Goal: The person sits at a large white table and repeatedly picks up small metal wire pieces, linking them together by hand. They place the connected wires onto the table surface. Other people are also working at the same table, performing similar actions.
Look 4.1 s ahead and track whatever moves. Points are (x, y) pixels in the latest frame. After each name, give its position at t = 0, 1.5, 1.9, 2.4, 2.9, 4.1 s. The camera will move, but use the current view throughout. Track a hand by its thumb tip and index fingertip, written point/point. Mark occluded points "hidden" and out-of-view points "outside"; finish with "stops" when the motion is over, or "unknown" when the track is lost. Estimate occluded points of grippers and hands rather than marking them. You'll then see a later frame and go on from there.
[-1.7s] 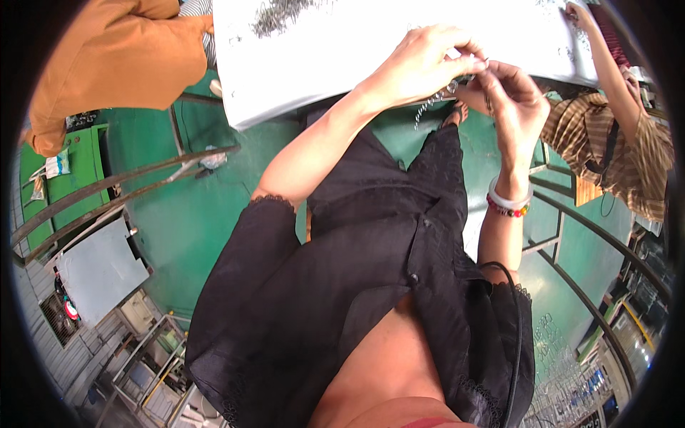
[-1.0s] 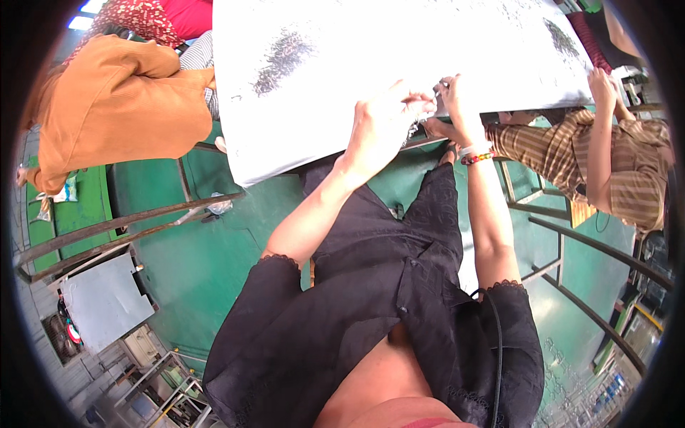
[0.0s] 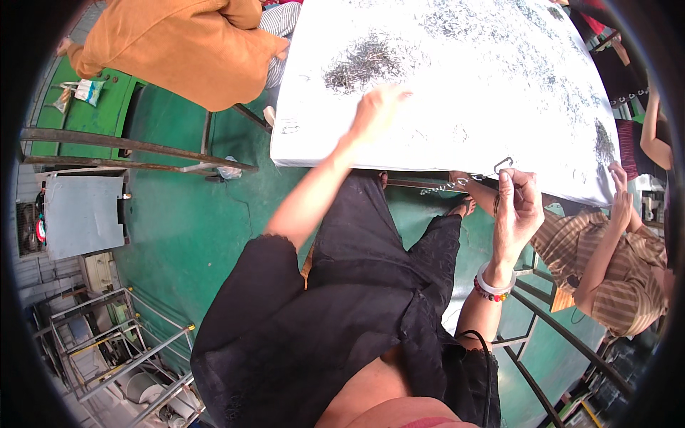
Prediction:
chain of linked metal hooks: (462, 183) (560, 287) (586, 416) outside outside hidden
left hand: (407, 104)/(409, 93) (616, 273)/(624, 269) (562, 233)/(567, 231) (490, 187)/(495, 187) (491, 189)/(495, 189) (481, 239)/(480, 235)
right hand: (505, 175)/(503, 175) (601, 266)/(610, 260) unknown

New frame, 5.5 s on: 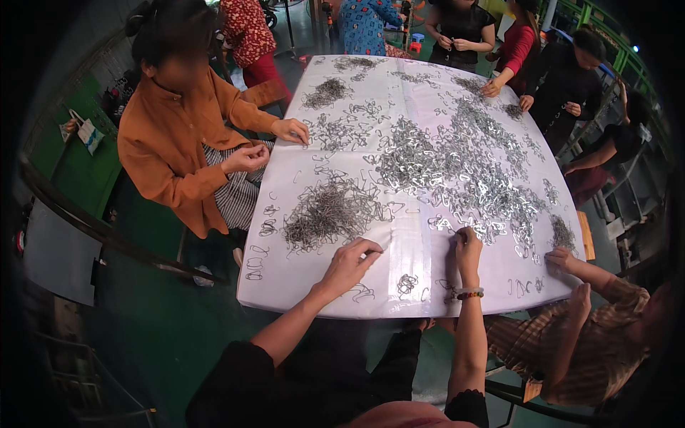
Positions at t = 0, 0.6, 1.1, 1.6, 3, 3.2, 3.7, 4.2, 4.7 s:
chain of linked metal hooks: hidden (424, 303) (414, 287) (399, 297) (429, 334) (438, 339) (434, 344) (440, 345) (440, 349)
left hand: (377, 254)/(379, 250) (418, 300)/(419, 295) (405, 288)/(407, 285) (396, 294)/(397, 293) (354, 231)/(354, 228) (386, 246)/(385, 240) (348, 191)/(345, 184) (364, 250)/(365, 249) (346, 245)/(349, 242)
right hand: (458, 236)/(459, 234) (431, 304)/(432, 297) (464, 254)/(461, 247) (445, 244)/(443, 242) (431, 343)/(448, 330) (437, 347)/(457, 336) (435, 352)/(454, 341) (439, 352)/(456, 344) (440, 356)/(457, 347)

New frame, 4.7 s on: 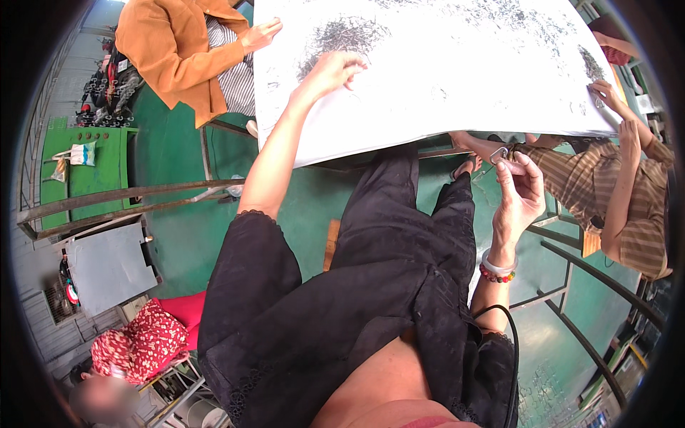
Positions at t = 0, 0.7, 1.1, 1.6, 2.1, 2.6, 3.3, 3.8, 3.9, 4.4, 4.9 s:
chain of linked metal hooks: (498, 156) (506, 160) (506, 160) (497, 159) (483, 145) (486, 129) (483, 147) (484, 154) (486, 154) (490, 156) (478, 151)
left hand: (360, 72)/(363, 70) (427, 86)/(430, 81) (505, 149)/(504, 147) (499, 150)/(498, 149) (475, 147)/(475, 141) (478, 129)/(480, 123) (475, 151)/(475, 145) (367, 85)/(367, 80) (373, 84)/(373, 80) (487, 152)/(486, 143) (468, 149)/(468, 146)
right hand: (501, 166)/(518, 153) (508, 171)/(528, 160) (506, 169)/(524, 159) (511, 167)/(521, 153) (470, 55)/(472, 52) (494, 81)/(498, 69) (502, 143)/(502, 133) (511, 150)/(507, 135) (509, 149)/(509, 130) (493, 161)/(493, 150) (473, 84)/(465, 77)

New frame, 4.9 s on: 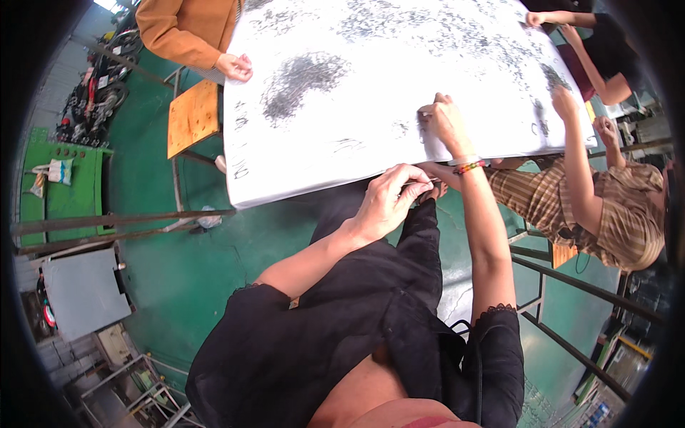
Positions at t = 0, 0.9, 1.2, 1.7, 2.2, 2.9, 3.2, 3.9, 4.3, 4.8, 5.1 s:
chain of linked metal hooks: (432, 184) (448, 196) (443, 190) (443, 194) (454, 189) (470, 202) (473, 201) (451, 204) (437, 180) (445, 197) (444, 194)
left hand: (422, 183)/(422, 180) (438, 200)/(441, 180) (421, 158)/(421, 140) (359, 62)/(357, 62) (391, 68)/(391, 68) (481, 183)/(483, 179) (476, 186)/(482, 186) (451, 198)/(452, 195) (437, 177)/(435, 176) (438, 192)/(440, 188) (439, 192)/(437, 187)
right hand: (432, 115)/(424, 108) (451, 203)/(459, 198) (448, 200)/(455, 195) (450, 200)/(457, 196) (457, 197)/(462, 195) (468, 200)/(476, 200) (482, 201)/(482, 194) (466, 83)/(461, 79) (470, 90)/(472, 81) (474, 90)/(472, 86) (473, 85)/(479, 80)

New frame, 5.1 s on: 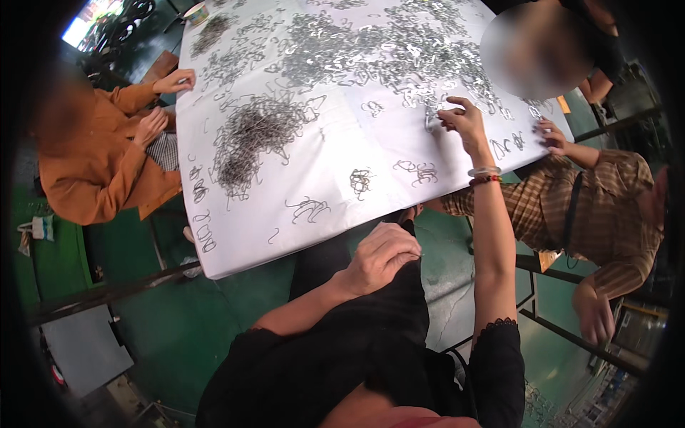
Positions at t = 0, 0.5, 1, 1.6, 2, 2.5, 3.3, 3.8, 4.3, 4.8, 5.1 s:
chain of linked metal hooks: (417, 257) (423, 260) (425, 259) (424, 257) (425, 259) (418, 258) (417, 261) (423, 264) (430, 267) (438, 277) (444, 267)
flat silver metal hook: (437, 116) (465, 121) (462, 123) (460, 124) (461, 123) (462, 126) (450, 113) (469, 132) (456, 139) (456, 129) (457, 163)
left hand: (412, 254)/(409, 252) (422, 257)/(419, 255) (422, 257)/(421, 255) (422, 256)/(420, 253) (422, 257)/(421, 255) (416, 253)/(414, 253) (420, 257)/(417, 255) (419, 266)/(417, 264) (428, 265)/(429, 261) (432, 274)/(432, 270) (435, 267)/(436, 264)
right hand: (440, 112)/(445, 103) (466, 115)/(467, 101) (463, 117)/(465, 115) (466, 116)/(466, 113) (454, 122)/(456, 118) (466, 123)/(467, 120) (455, 129)/(454, 123) (476, 128)/(474, 117) (463, 136)/(459, 130) (463, 127)/(462, 117) (463, 169)/(463, 165)

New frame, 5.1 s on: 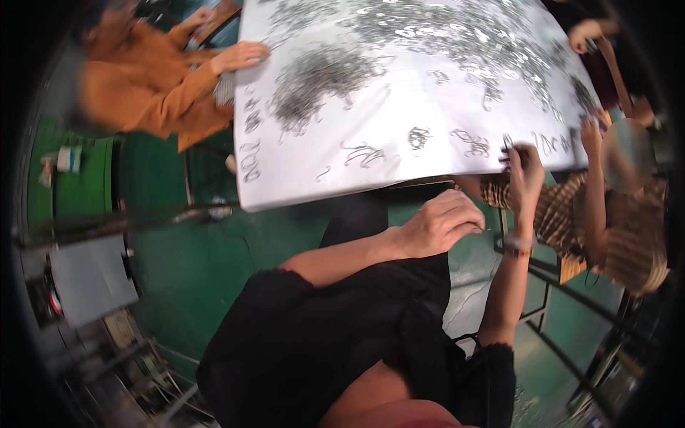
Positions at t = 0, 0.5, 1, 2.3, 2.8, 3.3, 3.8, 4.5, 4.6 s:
chain of linked metal hooks: (485, 229) (487, 231) (481, 234) (475, 230) (481, 226) (492, 214) (468, 220) (461, 237) (460, 236)
flat silver metal hook: (507, 142) (510, 120) (506, 124) (494, 111) (504, 146) (507, 206) (494, 213) (493, 225) (494, 225)
left hand: (477, 228)/(479, 224) (482, 232)/(482, 229) (473, 234)/(474, 229) (470, 230)/(471, 225) (475, 226)/(477, 223) (485, 223)/(485, 213) (345, 99)/(335, 101) (321, 90)/(316, 85) (314, 96)/(310, 90)
right hand: (512, 149)/(512, 145) (515, 121)/(514, 116) (516, 136)/(509, 112) (501, 109)/(501, 102) (509, 154)/(508, 148) (504, 218)/(514, 214) (489, 226)/(498, 224) (493, 236)/(509, 229) (493, 236)/(509, 229)

